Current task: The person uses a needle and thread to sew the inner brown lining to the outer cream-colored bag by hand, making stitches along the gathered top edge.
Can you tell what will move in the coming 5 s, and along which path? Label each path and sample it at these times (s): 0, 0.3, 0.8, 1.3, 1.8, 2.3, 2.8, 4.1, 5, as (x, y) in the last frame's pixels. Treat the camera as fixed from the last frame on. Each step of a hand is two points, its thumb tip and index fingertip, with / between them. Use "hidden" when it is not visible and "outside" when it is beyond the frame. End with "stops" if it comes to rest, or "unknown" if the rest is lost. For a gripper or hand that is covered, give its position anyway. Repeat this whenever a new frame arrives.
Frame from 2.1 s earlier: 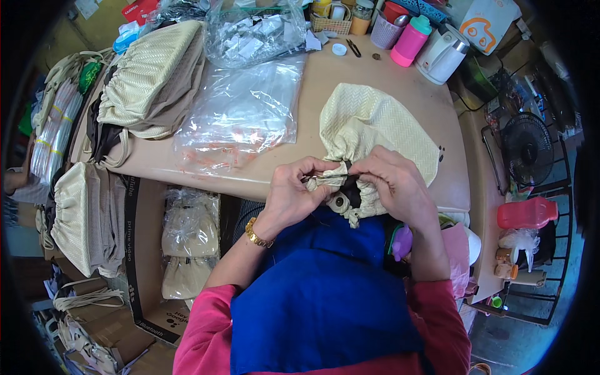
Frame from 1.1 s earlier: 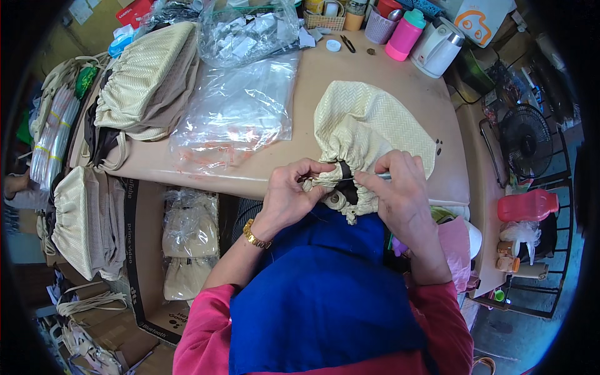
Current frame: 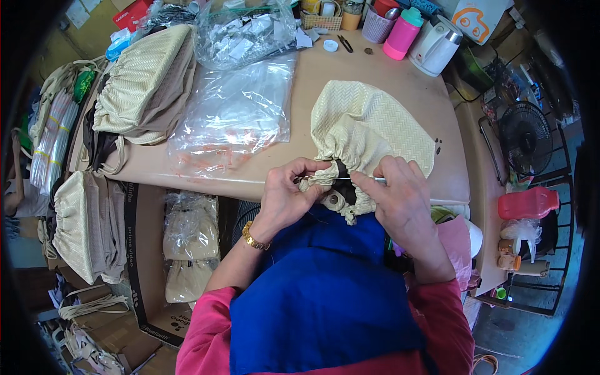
thin metal awl-like needle tool: (356, 178) (345, 174) (346, 173) (368, 173) (331, 178) (369, 148) (358, 174) (346, 177) (370, 173)
left hand: (324, 187)/(324, 168) (326, 185)/(325, 164) (326, 186)/(325, 166) (326, 188)/(326, 166) (324, 190)/(323, 168) (300, 191)/(319, 180) (321, 175)/(324, 166) (320, 182)/(321, 172) (319, 179)/(320, 170)
right hand: (376, 191)/(361, 175) (367, 180)/(353, 171) (379, 179)/(357, 169) (369, 185)/(352, 174) (357, 186)/(349, 179) (373, 156)/(366, 151) (383, 181)/(368, 169) (370, 179)/(354, 171) (369, 187)/(353, 169)

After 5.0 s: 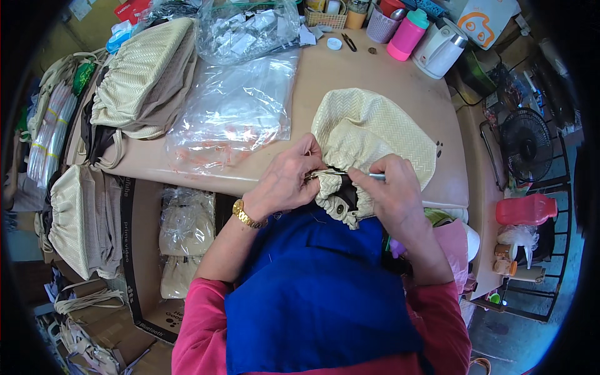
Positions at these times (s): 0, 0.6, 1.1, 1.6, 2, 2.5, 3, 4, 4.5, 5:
thin metal awl-like needle tool: (371, 174) (337, 171) (346, 170) (330, 175) (338, 170) (350, 183) (353, 173) (342, 173) (340, 171) (331, 173)
right hand: (370, 188)/(354, 170) (367, 179)/(351, 172) (371, 179)/(353, 170) (358, 191)/(352, 179) (366, 168)/(356, 162) (362, 176)/(355, 171) (381, 182)/(364, 171) (364, 187)/(354, 172) (368, 180)/(352, 167) (357, 181)/(350, 172)

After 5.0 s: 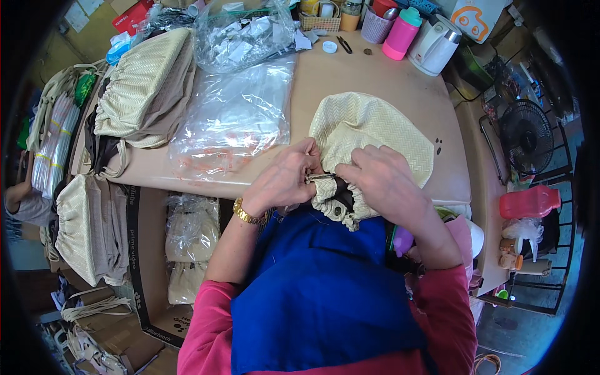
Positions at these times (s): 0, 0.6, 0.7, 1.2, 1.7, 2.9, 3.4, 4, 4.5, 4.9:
cream woven handbag with brown lining: (365, 134) (364, 130) (349, 145) (369, 148) (393, 86) (403, 137) (380, 132) (375, 134) stops
thin metal awl-like needle tool: (330, 174) (335, 175) (358, 164) (460, 177) (474, 160) (361, 108) (367, 135) (374, 172) (368, 181) (363, 182)
left hand: (320, 184)/(314, 175) (317, 185)/(316, 174) (308, 190)/(312, 177) (363, 214)/(371, 206) (355, 79)/(357, 75) (328, 174)/(339, 145) (331, 176)/(346, 148) (332, 189)/(349, 159) (330, 189)/(345, 159) (327, 190)/(343, 162)
right hand: (356, 181)/(348, 173) (351, 163)/(345, 163) (369, 157)/(361, 157) (438, 170)/(435, 169) (419, 151)/(415, 128) (362, 130)/(360, 118) (362, 183)/(361, 169) (395, 169)/(387, 165) (392, 193)/(376, 178) (383, 195)/(374, 178)

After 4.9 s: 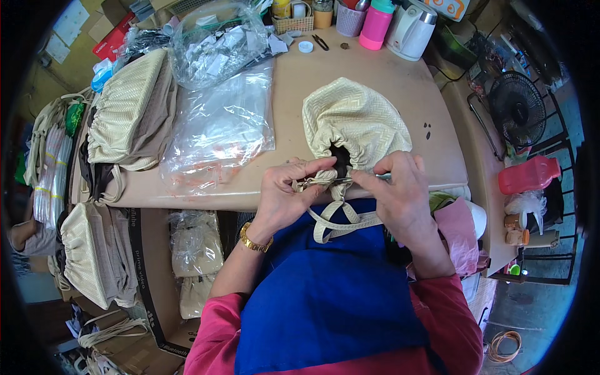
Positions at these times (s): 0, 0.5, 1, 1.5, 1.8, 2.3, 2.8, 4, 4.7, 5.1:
thin metal awl-like needle tool: (349, 178) (348, 172) (350, 173) (338, 177) (347, 170) (369, 167) (358, 172) (335, 170) (371, 132) (363, 158)
left hand: (317, 190)/(329, 160) (319, 189)/(326, 157) (318, 188)/(326, 157) (323, 186)/(334, 158) (319, 186)/(328, 157) (319, 187)/(329, 159) (322, 188)/(334, 161) (325, 184)/(328, 152) (315, 162)/(332, 148) (315, 158)/(320, 146)
right hand: (371, 188)/(359, 173) (369, 171)/(358, 167) (383, 175)/(363, 167) (363, 189)/(353, 171) (382, 176)/(358, 166) (377, 182)/(352, 170) (359, 188)/(343, 171) (355, 166)/(353, 162) (378, 137)/(369, 145) (380, 161)/(374, 151)

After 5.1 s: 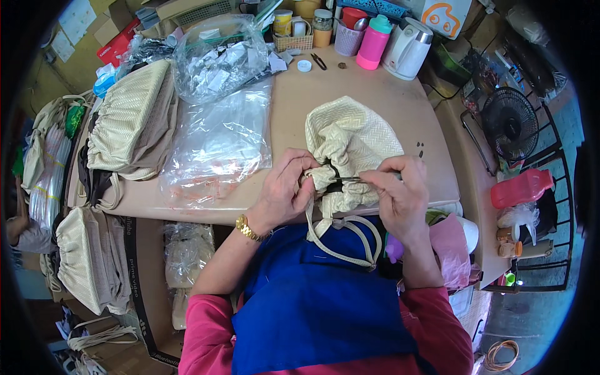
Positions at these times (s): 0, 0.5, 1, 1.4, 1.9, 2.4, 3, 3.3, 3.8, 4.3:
cream woven handbag with brown lining: (352, 148) (328, 161) (335, 166) (335, 166) (334, 167) (335, 167) (339, 169) (339, 179) stops
thin metal awl-like needle tool: (356, 178) (359, 185) (362, 191) (349, 191) (341, 187) (347, 181) (353, 192) (360, 193) (345, 188) (362, 190)
left hand: (310, 177)/(315, 166) (322, 191)/(325, 181) (310, 199)/(307, 187) (309, 201)/(306, 189) (318, 209)/(313, 184) (314, 201)/(311, 169) (328, 207)/(323, 184) (325, 206)/(317, 190) (318, 199)/(314, 194) (320, 203)/(315, 197)
right hand: (373, 181)/(367, 172) (332, 163)/(325, 149) (386, 197)/(371, 186) (374, 200)/(356, 187) (363, 195)/(349, 185) (363, 187)/(355, 177) (334, 206)/(330, 190) (346, 201)/(345, 186) (365, 195)/(352, 184) (359, 202)/(349, 188)

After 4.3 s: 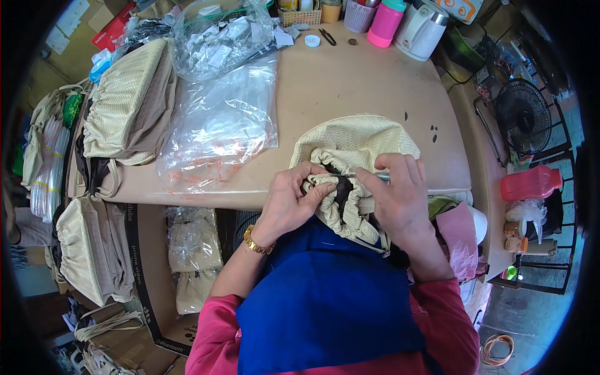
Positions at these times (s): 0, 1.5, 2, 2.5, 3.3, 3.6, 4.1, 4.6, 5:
cream woven handbag with brown lining: (352, 161) (348, 158) (346, 158) (347, 159) (346, 158) (345, 156) (333, 157) (347, 172) (334, 160)
thin metal awl-like needle tool: (377, 175) (342, 175) (341, 174) (342, 174) (339, 177) (332, 175) (330, 172) (329, 169) (343, 183)
right hand: (373, 188)/(363, 173) (374, 181)/(352, 168) (369, 173)/(350, 171) (373, 172)/(352, 169) (367, 180)/(346, 175) (368, 174)/(344, 168) (352, 178)/(346, 169) (347, 162)/(343, 158) (349, 175)/(343, 174)

